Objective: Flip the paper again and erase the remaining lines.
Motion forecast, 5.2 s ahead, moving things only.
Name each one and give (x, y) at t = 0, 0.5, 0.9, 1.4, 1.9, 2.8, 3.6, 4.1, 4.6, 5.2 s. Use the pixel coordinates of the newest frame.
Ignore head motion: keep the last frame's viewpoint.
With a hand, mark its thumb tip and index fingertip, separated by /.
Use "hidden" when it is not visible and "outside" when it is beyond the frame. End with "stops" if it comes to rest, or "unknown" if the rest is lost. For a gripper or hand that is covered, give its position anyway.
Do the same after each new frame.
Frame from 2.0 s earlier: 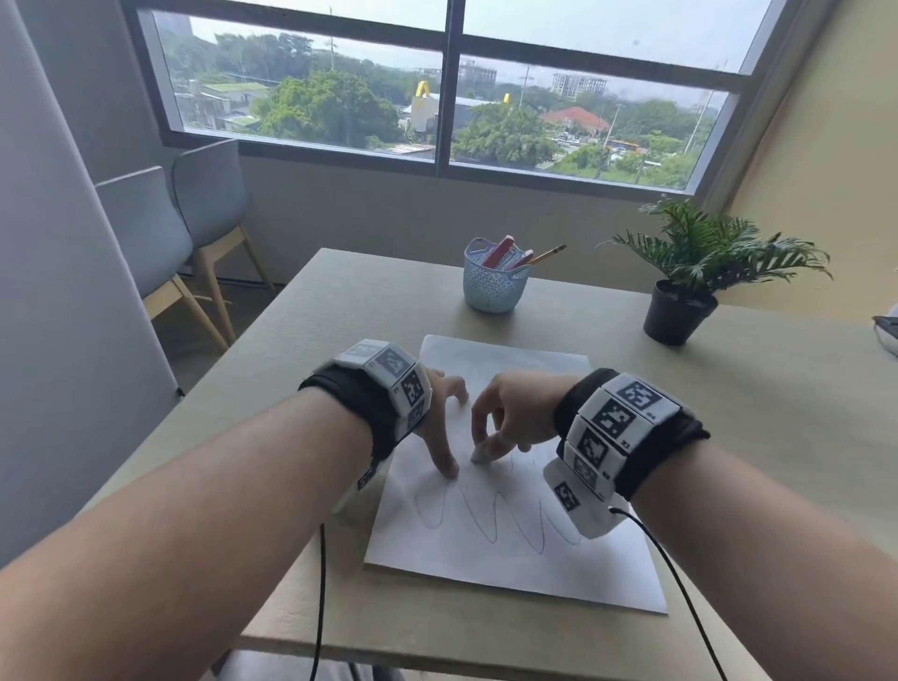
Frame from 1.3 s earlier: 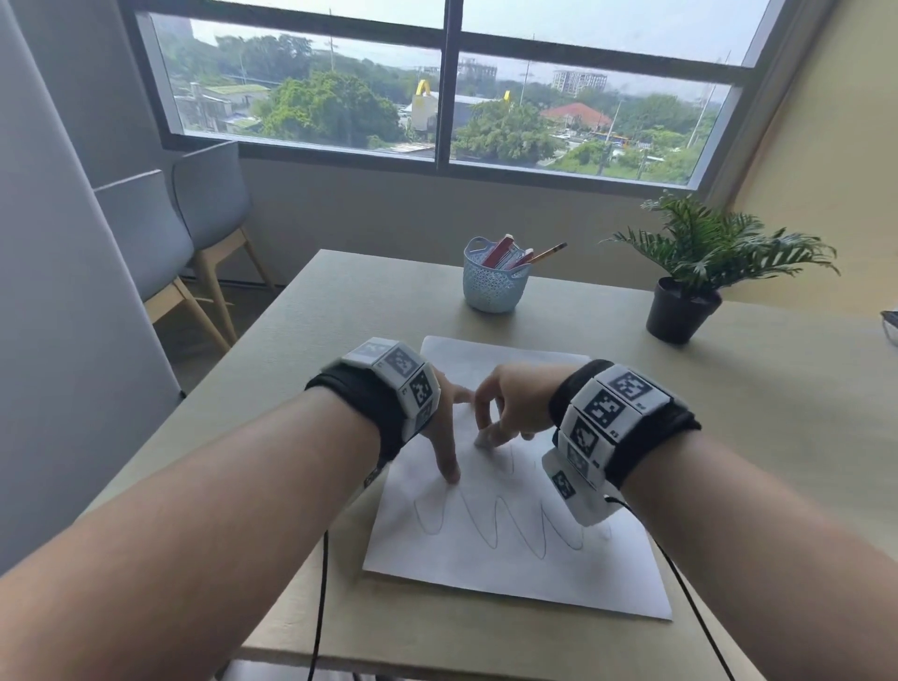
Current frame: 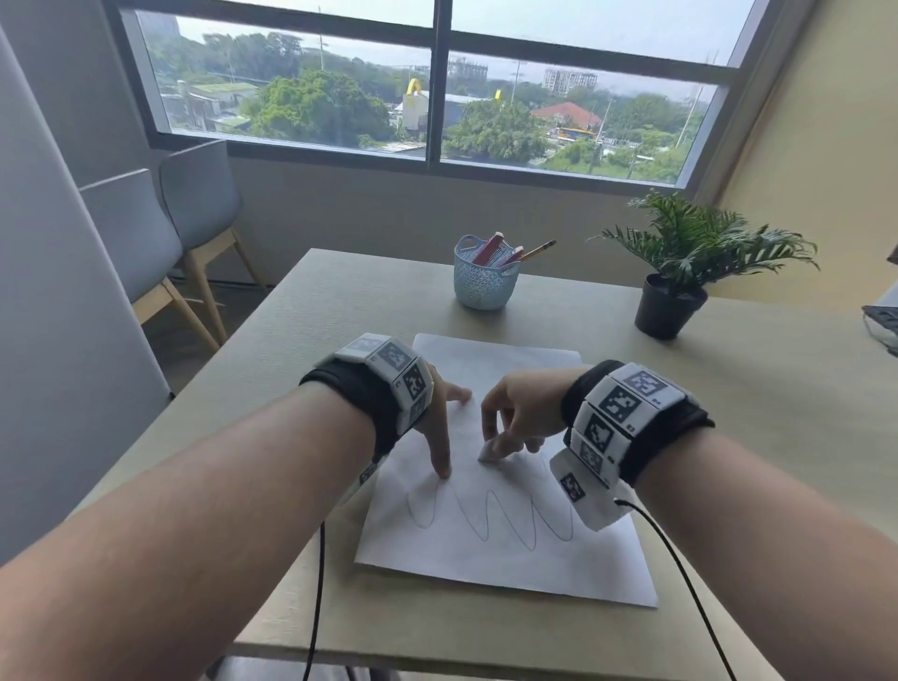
small white eraser: (485, 455) (495, 444) (506, 448) (504, 475) (508, 442) (498, 454) (512, 460) (498, 466) (492, 445) (494, 470)
white paper sheet: (500, 455) (500, 455) (500, 455) (500, 455) (500, 455) (500, 455) (500, 455) (500, 455) (470, 457) (467, 454)
left hand: (451, 473)/(470, 386) (450, 475)/(470, 388) (450, 475)/(470, 388) (449, 475)/(469, 387) (451, 476)/(471, 388) (449, 476)/(471, 387) (449, 475)/(471, 389) (425, 474)/(449, 391) (471, 484)/(477, 401) (471, 486)/(477, 399)
right hand: (483, 454)/(491, 444) (489, 447)/(501, 437) (502, 450)/(513, 442) (497, 475)/(510, 464) (508, 443)/(517, 437) (501, 444)/(510, 440) (516, 455)/(524, 448) (496, 468)/(506, 457) (487, 450)/(499, 436) (492, 467)/(499, 461)

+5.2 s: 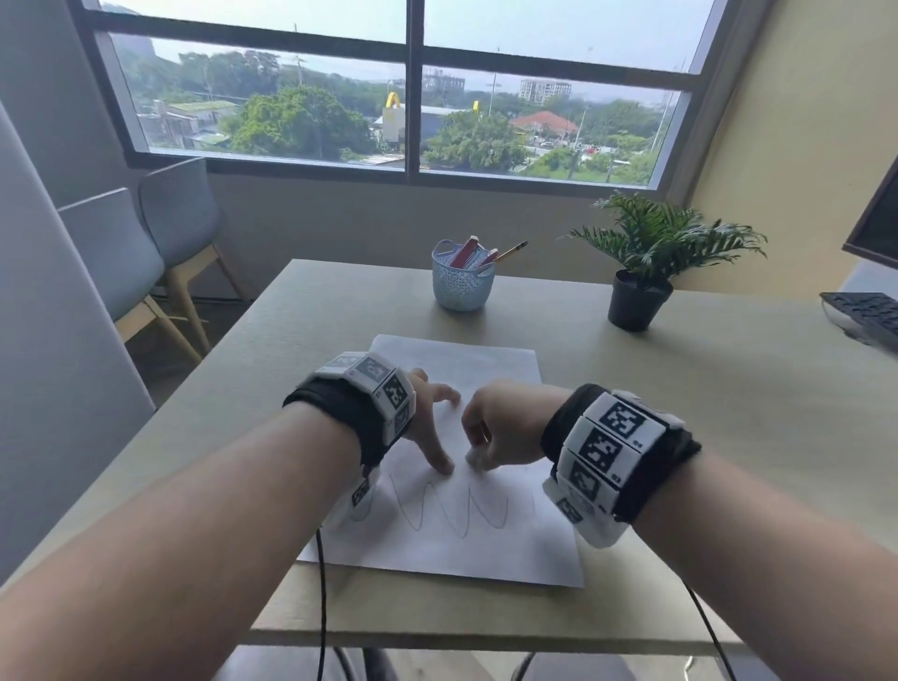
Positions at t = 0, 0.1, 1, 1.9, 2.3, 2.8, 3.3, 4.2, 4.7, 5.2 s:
small white eraser: (474, 459) (472, 466) (486, 454) (493, 468) (492, 467) (492, 445) (496, 441) (506, 473) (512, 465) (520, 462)
left hand: (452, 475)/(457, 394) (452, 474)/(458, 394) (456, 471)/(463, 396) (465, 480)/(460, 401) (465, 481)/(460, 400) (467, 483)/(460, 403) (467, 482)/(462, 399) (485, 473)/(470, 401) (487, 480)/(478, 399) (488, 470)/(492, 396)
right hand: (472, 456)/(479, 451) (468, 463)/(477, 456) (481, 453)/(490, 445) (496, 465)/(501, 459) (495, 463)/(502, 457) (488, 446)/(498, 437) (496, 436)/(501, 433) (506, 472)/(515, 464) (514, 465)/(523, 454) (519, 461)/(529, 452)

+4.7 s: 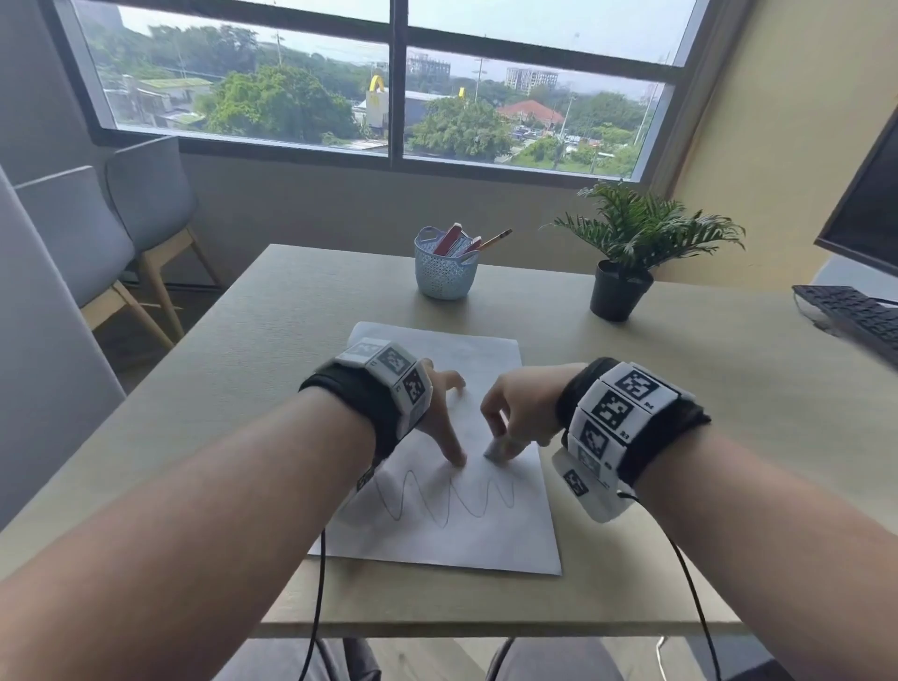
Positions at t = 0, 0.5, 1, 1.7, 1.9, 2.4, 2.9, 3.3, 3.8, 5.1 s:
small white eraser: (492, 454) (501, 450) (505, 468) (510, 454) (516, 439) (516, 434) (506, 448) (504, 443) (510, 424) (442, 443)
white paper sheet: (432, 434) (432, 434) (432, 434) (432, 434) (432, 434) (432, 434) (432, 434) (432, 434) (432, 434) (391, 417)
left hand: (467, 469)/(459, 388) (469, 459)/(474, 385) (480, 465)/(473, 389) (480, 467)/(477, 384) (481, 469)/(478, 385) (481, 468)/(478, 385) (481, 469)/(479, 385) (480, 468)/(478, 384) (479, 467)/(479, 383) (459, 446)/(434, 435)
right hand: (495, 453)/(504, 442) (499, 450)/(510, 441) (502, 470)/(514, 459) (509, 454)/(521, 446) (511, 445)/(525, 436) (515, 433)/(524, 426) (507, 443)/(516, 437) (503, 441)/(514, 433) (509, 425)/(518, 418) (470, 441)/(462, 403)

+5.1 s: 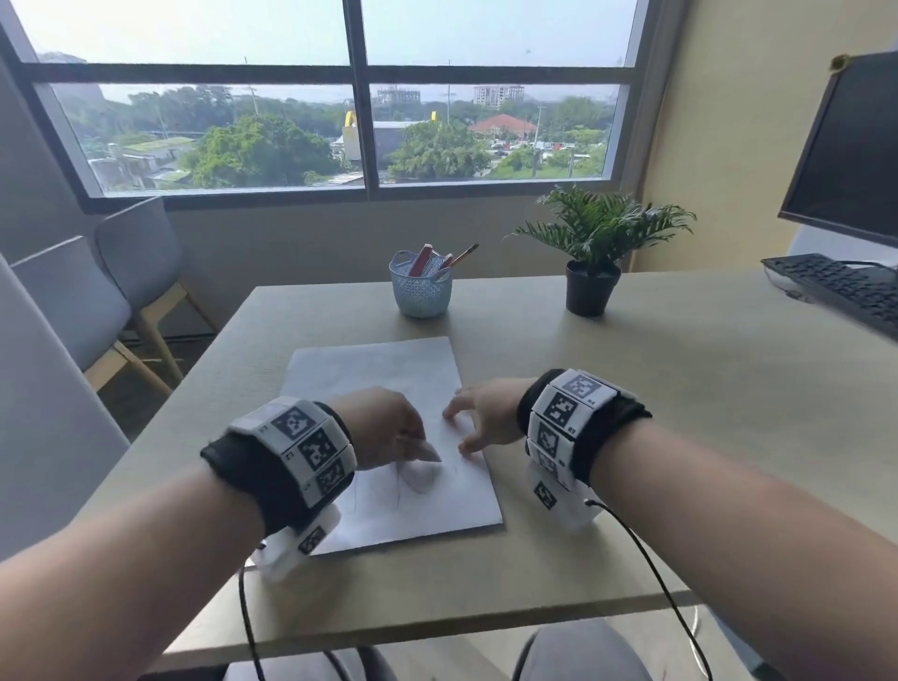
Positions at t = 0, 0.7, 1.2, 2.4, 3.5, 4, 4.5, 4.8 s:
small white eraser: (428, 454) (446, 444) (447, 461) (433, 470) (418, 480) (413, 470) (401, 480) (397, 466)
left hand: (443, 454)/(421, 447) (453, 439)/(434, 436) (451, 444)/(445, 443) (435, 457)/(426, 457) (422, 468)/(405, 467) (423, 463)/(403, 460) (407, 469)/(389, 469) (402, 453)/(388, 453)
right hand: (456, 448)/(447, 413) (464, 483)/(444, 394) (459, 480)/(444, 393) (456, 480)/(431, 400) stops

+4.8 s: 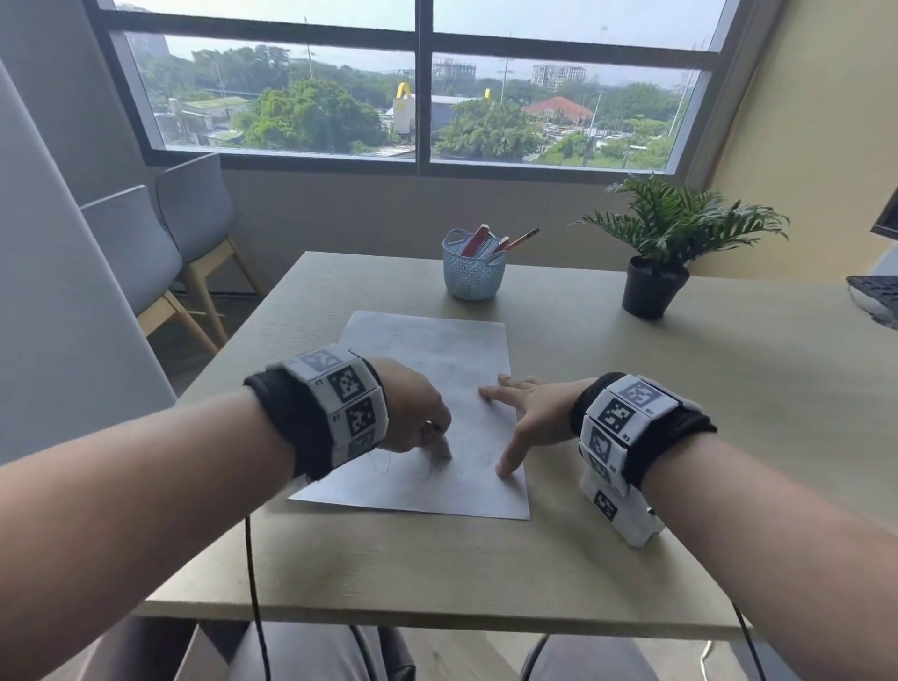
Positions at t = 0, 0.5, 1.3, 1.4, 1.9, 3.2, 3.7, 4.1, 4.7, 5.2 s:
small white eraser: (439, 449) (437, 454) (450, 463) (446, 452) (437, 428) (439, 472) (433, 483) (429, 472) (421, 460) (416, 452)
left hand: (446, 437)/(430, 434) (441, 441)/(424, 439) (460, 456)/(438, 449) (458, 444)/(434, 435) (455, 422)/(430, 413) (443, 459)/(424, 458) (439, 471)/(425, 467) (441, 465)/(421, 455) (424, 449)/(416, 447) (417, 440)/(413, 438)
right hand: (493, 469)/(479, 384) (495, 471)/(474, 382) (469, 496)/(461, 395) stops

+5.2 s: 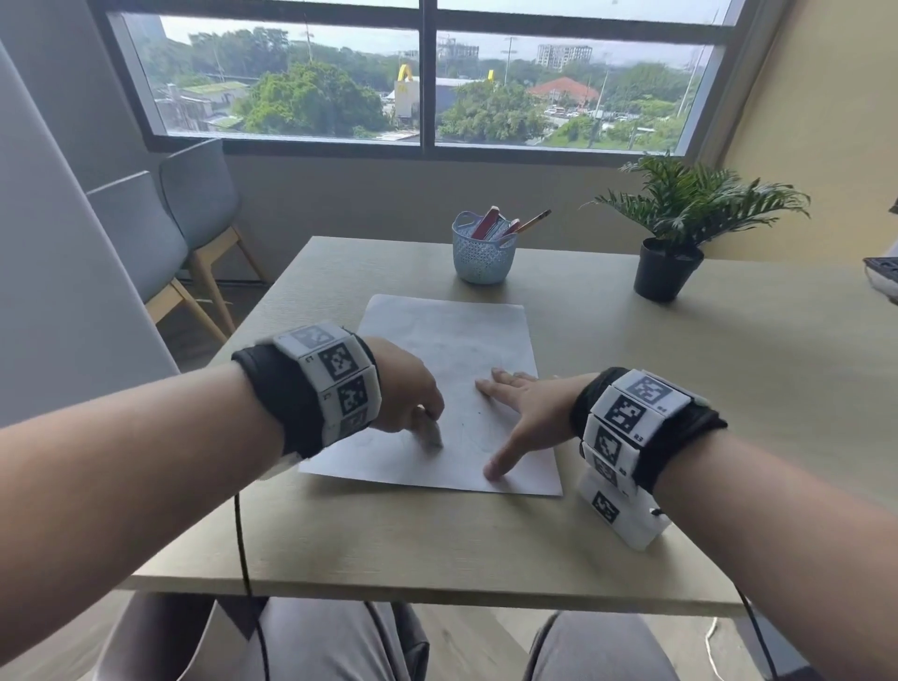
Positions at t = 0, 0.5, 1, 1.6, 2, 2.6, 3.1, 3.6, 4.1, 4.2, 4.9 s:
small white eraser: (431, 434) (427, 418) (419, 427) (418, 408) (412, 414) (413, 445) (436, 429) (438, 432) (432, 454) (430, 448) (419, 452)
left hand: (432, 422)/(427, 420) (429, 406)/(420, 403) (431, 420)/(407, 413) (431, 403)/(404, 396) (422, 408)/(398, 403) (415, 436)/(398, 432) (451, 430)/(418, 418) (451, 428)/(421, 418) (445, 443)/(414, 435) (444, 443)/(412, 431) (426, 445)/(396, 438)
right hand: (483, 473)/(476, 376) (482, 473)/(475, 376) (483, 470)/(477, 374) (483, 470)/(477, 375) (482, 471)/(477, 377) (485, 474)/(476, 377) (463, 489)/(456, 385) stops

